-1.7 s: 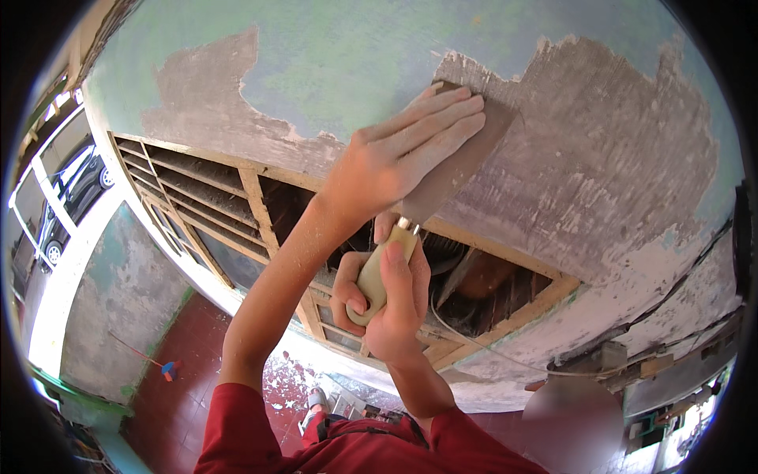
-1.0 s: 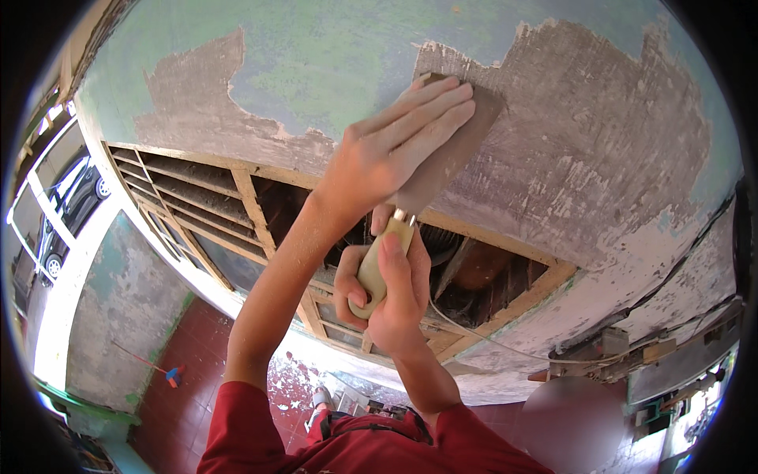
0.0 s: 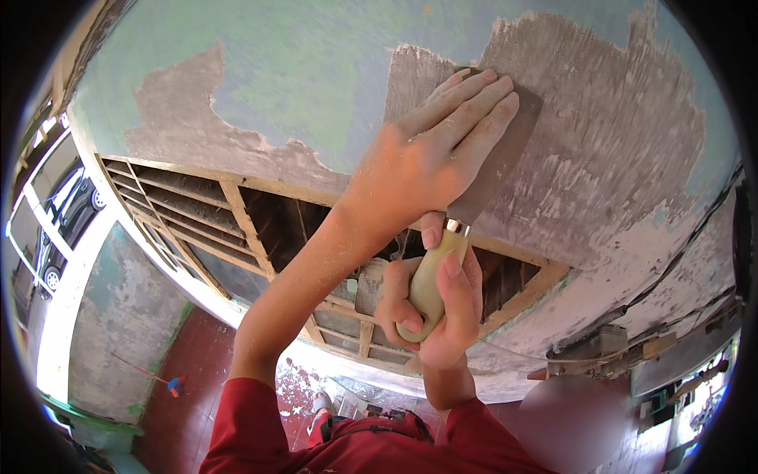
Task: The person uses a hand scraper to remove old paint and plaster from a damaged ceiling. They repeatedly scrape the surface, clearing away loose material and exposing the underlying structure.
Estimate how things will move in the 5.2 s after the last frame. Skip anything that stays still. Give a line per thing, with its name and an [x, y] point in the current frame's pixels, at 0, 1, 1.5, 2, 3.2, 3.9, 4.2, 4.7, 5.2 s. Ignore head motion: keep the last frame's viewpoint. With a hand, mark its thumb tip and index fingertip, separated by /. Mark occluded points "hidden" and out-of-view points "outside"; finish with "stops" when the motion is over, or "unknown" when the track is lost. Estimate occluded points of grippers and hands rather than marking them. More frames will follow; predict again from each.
metal paint scraper with cream handle: [473, 193] [462, 195] [464, 188] [401, 353] [393, 256] [386, 262] stops
left hand: [472, 148]/[504, 107] [466, 148]/[499, 105] [468, 144]/[504, 102] [297, 367]/[283, 353] [390, 276]/[395, 267] [384, 283]/[384, 272] [384, 280]/[382, 269] [381, 272]/[383, 264] [377, 278]/[382, 270]
right hand: [455, 254]/[422, 245] [438, 254]/[414, 248] [438, 245]/[413, 240] [407, 390]/[407, 389] [393, 306]/[372, 276] [377, 316]/[367, 287] [376, 313]/[360, 283] [374, 308]/[360, 282] [368, 311]/[356, 275]

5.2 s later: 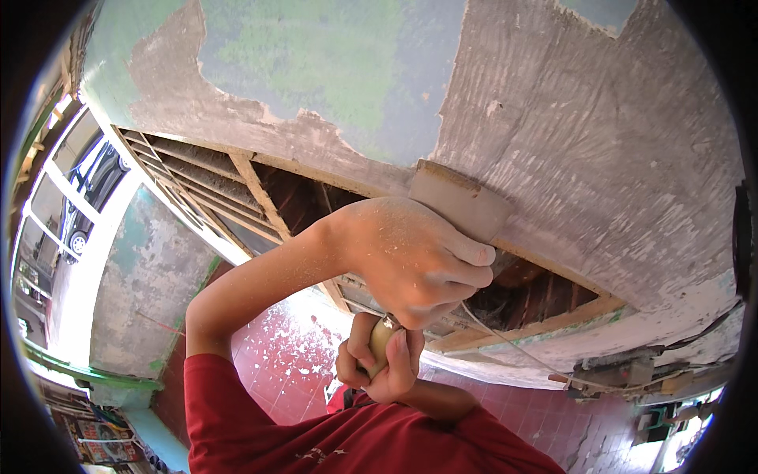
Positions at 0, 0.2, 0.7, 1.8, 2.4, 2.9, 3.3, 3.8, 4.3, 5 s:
metal paint scraper with cream handle: [426, 265] [428, 267] [430, 267] [437, 260] [437, 260] [442, 252] [441, 263] [446, 254] [442, 260] [441, 252]
left hand: [415, 288]/[422, 280] [427, 290]/[432, 279] [427, 290]/[429, 281] [427, 288]/[440, 276] [425, 287]/[439, 275] [432, 279]/[448, 267] [427, 284]/[445, 273] [433, 280]/[449, 268] [434, 283]/[447, 273] [428, 279]/[445, 267]
right hand: [400, 335]/[389, 289] [402, 336]/[392, 289] [405, 335]/[393, 295] [420, 333]/[396, 292] [418, 331]/[397, 298] [423, 325]/[398, 296] [418, 330]/[398, 303] [422, 328]/[399, 299] [421, 333]/[403, 292] [418, 327]/[397, 294]

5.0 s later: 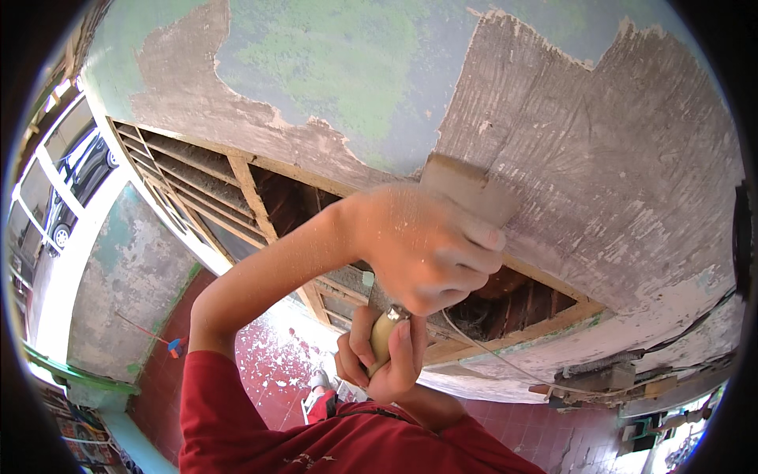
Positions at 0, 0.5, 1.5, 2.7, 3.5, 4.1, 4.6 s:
metal paint scraper with cream handle: [432, 255] [435, 247] [435, 240] [438, 229] [439, 222] [444, 218] [449, 201]
left hand: [419, 280]/[434, 270] [422, 276]/[435, 266] [422, 266]/[439, 258] [424, 260]/[440, 248] [417, 256]/[432, 245] [433, 248]/[445, 237] [428, 236]/[444, 225]
right hand: [410, 323]/[391, 292] [411, 319]/[388, 287] [411, 311]/[390, 279] [413, 305]/[389, 269] [407, 301]/[384, 262] [420, 294]/[398, 257] [421, 286]/[402, 248]

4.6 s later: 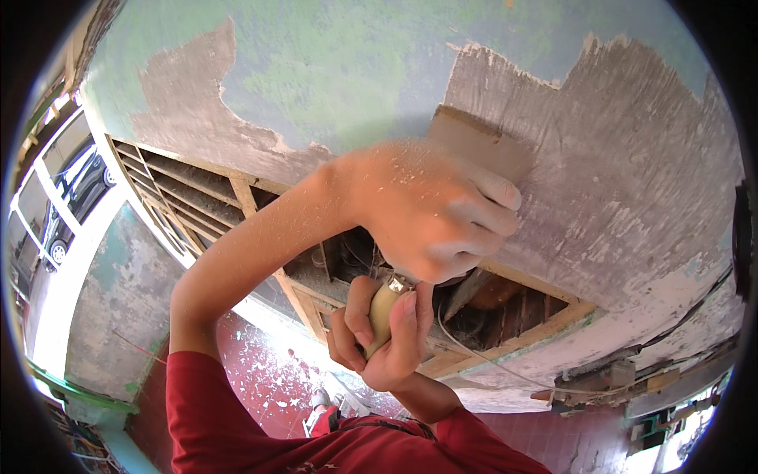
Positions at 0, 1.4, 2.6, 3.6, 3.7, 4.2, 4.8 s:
metal paint scraper with cream handle: [438, 216] [450, 174] [463, 170] [461, 196] [445, 235] [389, 357] [381, 356]
left hand: [421, 248]/[435, 238] [434, 213]/[440, 196] [451, 211]/[463, 192] [460, 232]/[460, 214] [454, 266]/[454, 256] [409, 370]/[440, 352] [353, 351]/[363, 324]
right hand: [416, 292]/[397, 258] [424, 256]/[394, 214] [436, 252]/[413, 194] [443, 273]/[421, 226] [432, 310]/[410, 272] [395, 402]/[390, 384] [395, 392]/[381, 355]

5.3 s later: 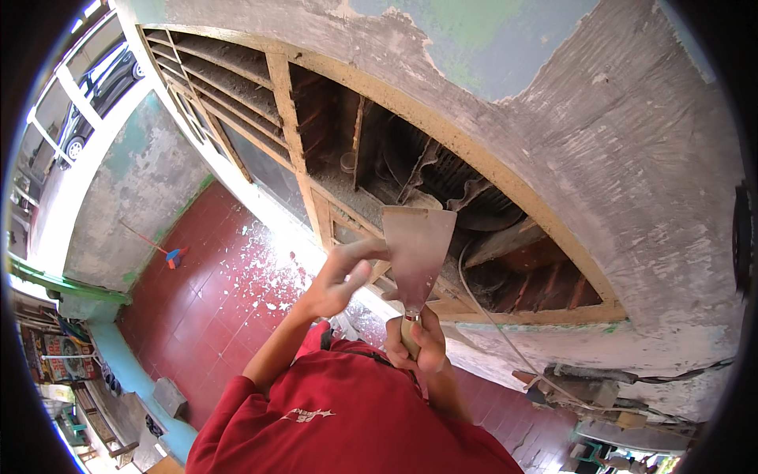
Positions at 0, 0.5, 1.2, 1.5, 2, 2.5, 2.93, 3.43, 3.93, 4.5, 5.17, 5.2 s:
metal paint scraper with cream handle: [416, 277] [491, 224] [481, 219] [477, 218] [476, 214] [478, 216] [475, 212] [469, 214] [458, 206] [459, 198] stops
left hand: [372, 261]/[388, 247] [481, 167]/[504, 190] [475, 151]/[499, 196] [473, 147]/[495, 192] [478, 144]/[497, 190] [477, 145]/[499, 193] [474, 139]/[498, 189] [469, 138]/[490, 180] [454, 139]/[477, 181] [450, 126]/[473, 172] [448, 115]/[478, 167] [449, 117]/[480, 169]
right hand: [422, 321]/[386, 294] [481, 272]/[434, 284] [462, 272]/[422, 280] [459, 271]/[416, 276] [451, 267]/[409, 274] [453, 267]/[412, 274] [440, 269]/[408, 276] [447, 265]/[408, 274] [427, 261]/[398, 267] [438, 255]/[398, 262] [413, 284]/[400, 263] [413, 285]/[400, 265]

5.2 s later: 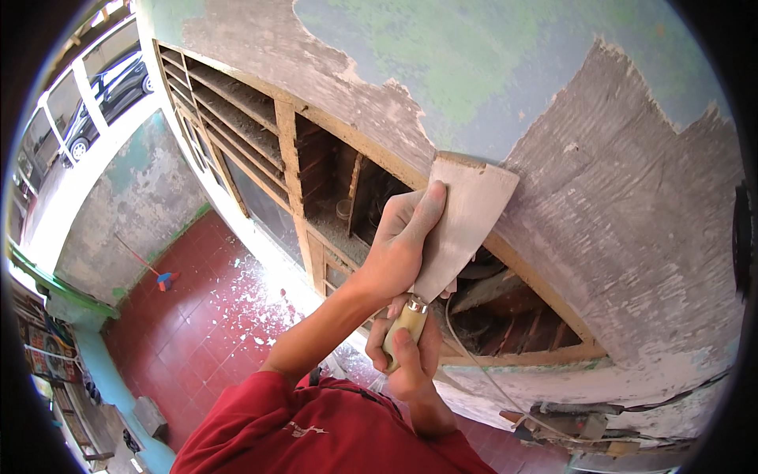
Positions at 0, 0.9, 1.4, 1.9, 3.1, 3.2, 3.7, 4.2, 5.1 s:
metal paint scraper with cream handle: [444, 251] [438, 244] [432, 245] [423, 233] [419, 222] [421, 236] [419, 209] [424, 233] [430, 228]
left hand: [437, 178]/[463, 224] [433, 163]/[461, 207] [430, 164]/[456, 203] [426, 154]/[450, 198] [422, 142]/[448, 188] [421, 147]/[448, 189] [418, 131]/[444, 178] [423, 146]/[453, 189] [427, 133]/[457, 174]
right hand: [399, 328]/[388, 309] [392, 317]/[380, 301] [384, 314]/[371, 299] [373, 306]/[362, 294] [361, 296]/[352, 283] [363, 299]/[354, 286] [364, 288]/[352, 276] [372, 298]/[362, 285] [378, 296]/[365, 281]

